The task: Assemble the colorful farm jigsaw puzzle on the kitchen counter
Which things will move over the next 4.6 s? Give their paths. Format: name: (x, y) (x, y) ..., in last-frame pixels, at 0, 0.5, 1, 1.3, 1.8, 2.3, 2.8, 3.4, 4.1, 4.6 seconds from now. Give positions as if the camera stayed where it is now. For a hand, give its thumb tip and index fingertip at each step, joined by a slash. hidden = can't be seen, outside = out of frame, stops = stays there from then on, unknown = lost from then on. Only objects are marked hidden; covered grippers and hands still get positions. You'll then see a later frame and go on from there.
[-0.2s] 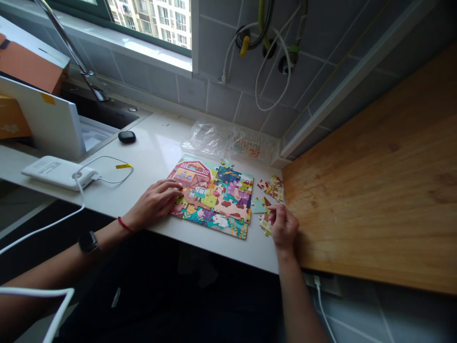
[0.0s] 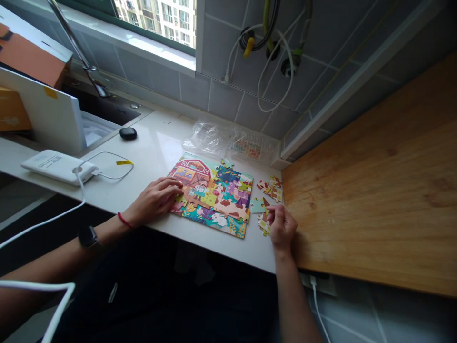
white fence corner puzzle piece: (265, 221) (265, 221) (266, 223) (266, 222) (246, 233) (233, 229) (235, 228) stops
right hand: (280, 205)/(266, 209) (297, 212)/(281, 211) (263, 228)/(269, 213) (264, 228)/(268, 216) (251, 238)/(252, 232) (240, 240)/(234, 231) (240, 238)/(234, 226) stops

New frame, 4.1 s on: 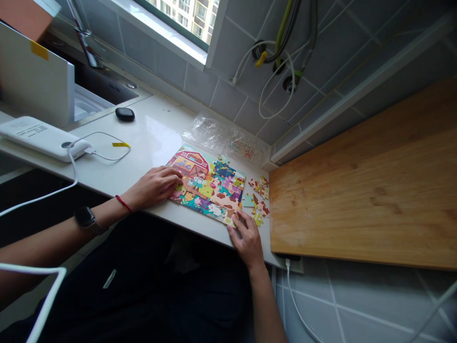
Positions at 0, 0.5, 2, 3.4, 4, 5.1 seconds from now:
pink cow back puzzle piece: hidden hidden (268, 208) (263, 207) (262, 199) (221, 185)
left hand: (177, 186)/(182, 186) (176, 185)/(180, 186) (178, 202)/(184, 186) (202, 169)/(208, 174) (203, 171)/(209, 175) (205, 179)/(210, 181)
right hand: (231, 226)/(230, 216) (232, 226)/(230, 216) (233, 226)/(230, 218) (258, 210)/(263, 201) (260, 204)/(260, 201) (221, 192)/(218, 180)

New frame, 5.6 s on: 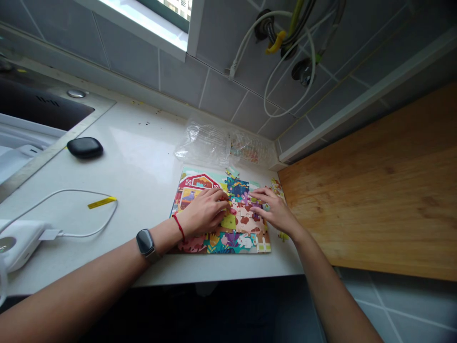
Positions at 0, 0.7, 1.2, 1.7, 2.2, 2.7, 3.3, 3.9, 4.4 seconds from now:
brown-spotted cow rump puzzle piece: (270, 192) (270, 192) (270, 192) (270, 192) (270, 192) (271, 192) (258, 210) stops
right hand: (251, 207)/(245, 197) (243, 228)/(240, 215) (249, 227)/(245, 215) (278, 215)/(272, 200) (277, 211)/(276, 200) (268, 194)/(268, 186) (262, 207)/(258, 200) (259, 206)/(258, 203) (258, 207)/(259, 206)

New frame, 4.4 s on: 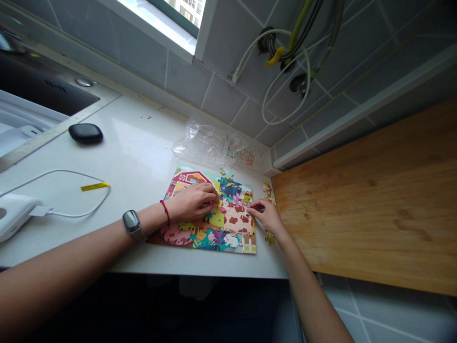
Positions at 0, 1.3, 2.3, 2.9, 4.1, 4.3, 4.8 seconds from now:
left hand: (215, 204)/(217, 207) (214, 203)/(216, 206) (187, 153)/(196, 161) (177, 148)/(195, 162) (189, 157)/(191, 161) (182, 152)/(185, 156) (187, 158)/(173, 169)
right hand: (248, 209)/(250, 208) (246, 206)/(251, 208) (257, 232)/(252, 224) (272, 242)/(254, 230) (240, 238)/(238, 234) stops

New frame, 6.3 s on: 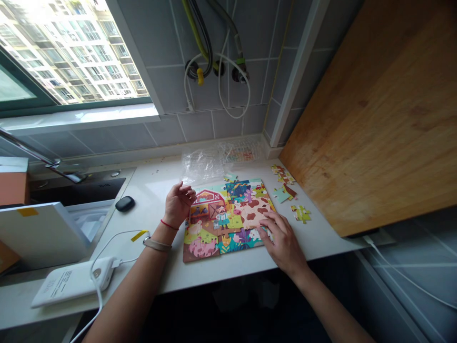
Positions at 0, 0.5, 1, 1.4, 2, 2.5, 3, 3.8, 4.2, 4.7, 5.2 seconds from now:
mint and yellow-green puzzle piece: (231, 179) (231, 179) (231, 179) (235, 177) (249, 176) (245, 185) (238, 196) (236, 197) (236, 198) (257, 174) (254, 179)
left hand: (183, 181)/(183, 192) (185, 188)/(187, 194) (191, 186)/(196, 194) (193, 183)/(199, 196) (194, 183)/(204, 198) (202, 187)/(209, 201) (226, 196)/(224, 204) (222, 195)/(228, 195) stops
right hand: (260, 227)/(258, 224) (261, 228)/(258, 225) (230, 188)/(230, 182) (231, 181)/(234, 176) (245, 171)/(247, 172) (246, 177)/(243, 178) (240, 186)/(237, 188) (238, 190)/(235, 192) (237, 191)/(234, 192) (256, 170)/(258, 171) (253, 174)/(255, 174)

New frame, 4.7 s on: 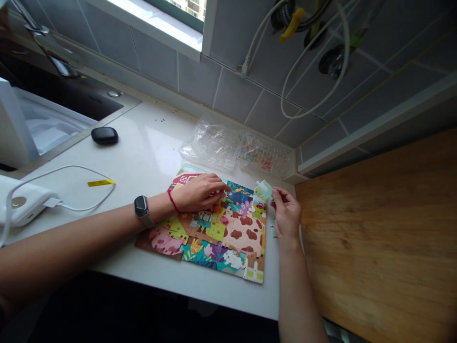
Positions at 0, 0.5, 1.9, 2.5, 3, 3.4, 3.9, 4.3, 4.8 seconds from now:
mint and yellow-green puzzle piece: (265, 190) (258, 193) (243, 205) (245, 197) (230, 191) (230, 189) stops
left hand: (224, 195)/(229, 195) (223, 195)/(226, 198) (223, 196)/(225, 198) (207, 179)/(217, 178) (211, 186)/(222, 187) (213, 186)/(221, 188) (215, 190)/(225, 188) stops
right hand: (272, 189)/(271, 189) (266, 190)/(266, 190) (250, 201)/(248, 199) (252, 198)/(254, 197) (236, 189)/(239, 188) (239, 188)/(241, 189) (240, 188)/(240, 189) (236, 190)/(234, 189) (236, 191)/(234, 188)

